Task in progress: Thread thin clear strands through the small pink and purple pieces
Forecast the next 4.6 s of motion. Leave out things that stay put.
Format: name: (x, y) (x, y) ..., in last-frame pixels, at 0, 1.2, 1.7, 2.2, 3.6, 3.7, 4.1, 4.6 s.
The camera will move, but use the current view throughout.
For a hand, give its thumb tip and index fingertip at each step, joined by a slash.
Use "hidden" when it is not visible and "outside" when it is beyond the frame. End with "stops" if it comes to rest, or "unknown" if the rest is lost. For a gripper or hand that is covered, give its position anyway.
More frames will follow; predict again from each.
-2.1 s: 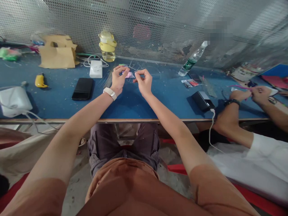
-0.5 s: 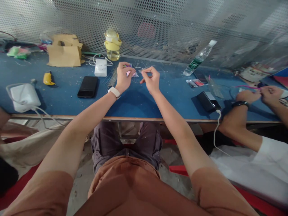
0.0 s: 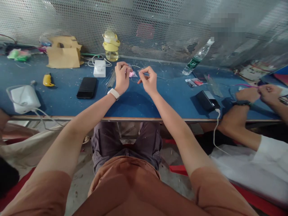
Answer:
thin silvery twisted strands: (136, 68) (132, 73) (129, 74) (129, 74) (137, 70) (137, 70) (137, 69) (131, 73)
left hand: (131, 66)/(132, 73) (132, 68)/(130, 73) (133, 69)/(129, 75) (129, 70)/(127, 76) (134, 69)/(131, 72) (134, 68)/(131, 72) (135, 68)/(131, 72) (133, 70)/(128, 75)
right hand: (139, 70)/(137, 71) (133, 77)/(130, 79) (131, 79)/(128, 82) (131, 80)/(128, 82) (137, 71)/(137, 74) (137, 71)/(137, 74) (138, 71)/(138, 74) (132, 78)/(129, 80)

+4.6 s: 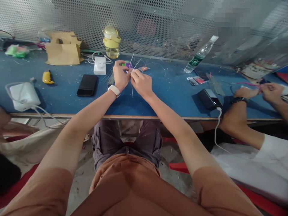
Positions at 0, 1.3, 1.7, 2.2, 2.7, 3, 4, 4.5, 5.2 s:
thin silvery twisted strands: (131, 70) (137, 65) (137, 65) (138, 64) (138, 65) (138, 62) (135, 64) (135, 63) (133, 55)
left hand: (134, 67)/(129, 73) (135, 63)/(130, 68) (132, 62)/(129, 67) (132, 62)/(129, 67) (133, 62)/(129, 67) (130, 59)/(127, 62) (130, 66)/(129, 70) (133, 67)/(132, 71) (129, 62)/(129, 66)
right hand: (132, 75)/(129, 77) (139, 67)/(139, 71) (137, 69)/(138, 72) (139, 67)/(138, 69) (137, 69)/(138, 73) (141, 65)/(141, 70) (282, 60)/(272, 78) unknown

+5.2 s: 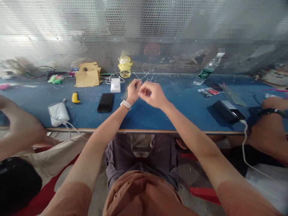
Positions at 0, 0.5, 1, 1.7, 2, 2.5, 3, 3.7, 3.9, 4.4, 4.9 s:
thin silvery twisted strands: (144, 76) (149, 82) (151, 80) (147, 77) (148, 79) (148, 80) (148, 83) (147, 80) (149, 81) (149, 81) (151, 85)
left hand: (141, 82)/(141, 85) (145, 86)/(144, 89) (142, 85)/(142, 87) (144, 83)/(142, 87) (144, 83)/(142, 87) (143, 88)/(144, 90) (143, 89)/(144, 91) (142, 86)/(143, 89) (142, 87)/(143, 90) (146, 84)/(145, 89) (146, 86)/(147, 90)
right hand: (137, 98)/(139, 99) (162, 78)/(156, 78) (165, 70)/(156, 84) (151, 80)/(149, 85) (149, 82)/(148, 84) (152, 83)/(150, 87) (154, 82)/(149, 87) (152, 79)/(155, 92) (153, 78)/(156, 90) (162, 76)/(158, 76) (157, 79)/(154, 80)

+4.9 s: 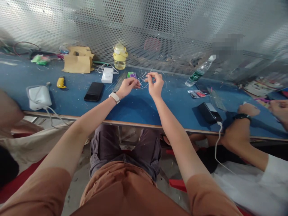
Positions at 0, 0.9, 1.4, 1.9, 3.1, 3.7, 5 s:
thin silvery twisted strands: (144, 79) (142, 79) (140, 75) (138, 70) (135, 70) (137, 69) (137, 72)
left hand: (139, 80)/(139, 84) (138, 81)/(139, 83) (136, 78)/(135, 82) (133, 76)/(133, 79) (136, 77)/(132, 84) (131, 69)/(130, 76) (137, 72)/(133, 72)
right hand: (149, 74)/(147, 74) (146, 79)/(145, 78) (142, 80)/(140, 78) (134, 83)/(136, 84) (137, 80)/(137, 83) (138, 79)/(141, 84) (138, 79)/(140, 84)

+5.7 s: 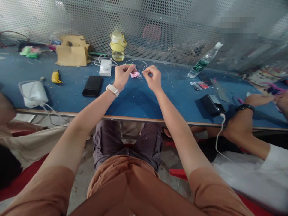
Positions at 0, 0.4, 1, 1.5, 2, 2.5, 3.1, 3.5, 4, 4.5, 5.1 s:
right hand: (141, 71)/(143, 75) (141, 69)/(144, 75) (142, 69)/(144, 74) (140, 70)/(143, 73) (139, 69)/(145, 74) (142, 67)/(147, 70) (143, 66)/(146, 72) (146, 64)/(146, 70) (142, 66)/(144, 71) (141, 67)/(145, 69) (141, 66)/(147, 69)

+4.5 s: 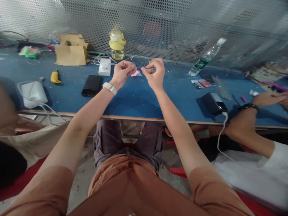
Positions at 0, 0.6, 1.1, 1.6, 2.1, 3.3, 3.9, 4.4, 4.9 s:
thin silvery twisted strands: (140, 58) (141, 60) (142, 64) (142, 68) (141, 70) (140, 80) stops
left hand: (137, 64)/(130, 66) (137, 65)/(130, 67) (140, 74)/(135, 73) (142, 75)/(138, 76) unknown
right hand: (140, 66)/(145, 68) (140, 65)/(147, 67) (143, 63)/(147, 66) (144, 66)/(148, 64) (141, 69)/(148, 66) (138, 72)/(147, 68) (137, 70)/(145, 64) (136, 73)/(146, 63) (136, 68)/(146, 60)

